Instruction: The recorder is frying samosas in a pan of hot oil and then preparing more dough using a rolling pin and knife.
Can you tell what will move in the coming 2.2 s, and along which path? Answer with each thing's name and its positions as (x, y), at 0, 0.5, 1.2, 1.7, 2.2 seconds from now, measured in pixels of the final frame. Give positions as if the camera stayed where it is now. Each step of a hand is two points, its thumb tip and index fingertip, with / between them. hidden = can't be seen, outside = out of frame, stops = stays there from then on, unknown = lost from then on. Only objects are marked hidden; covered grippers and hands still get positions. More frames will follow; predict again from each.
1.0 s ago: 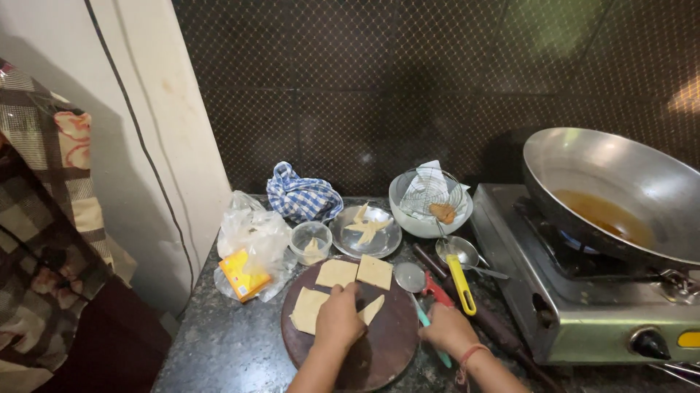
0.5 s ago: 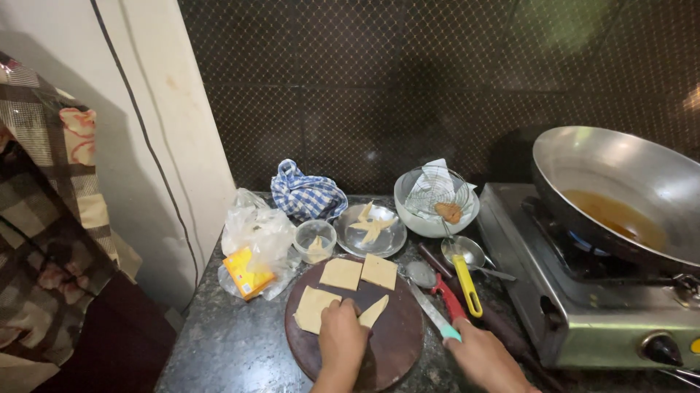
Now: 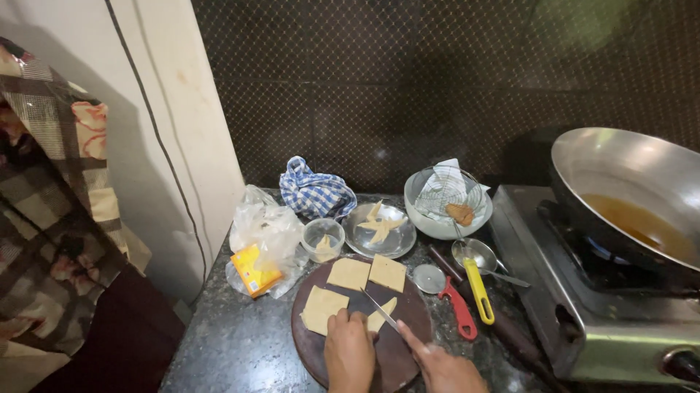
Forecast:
knife with teal handle: (392, 321) (403, 333) (382, 323) (433, 316) (442, 324)
left hand: (373, 334)/(363, 322) (375, 334)/(364, 325) (373, 333)/(362, 324) (393, 317)/(376, 303) (382, 304)/(374, 297)
right hand: (420, 361)/(404, 326) (450, 378)/(421, 348) (415, 367)/(393, 329) (452, 358)/(442, 321) (448, 345)/(446, 306)

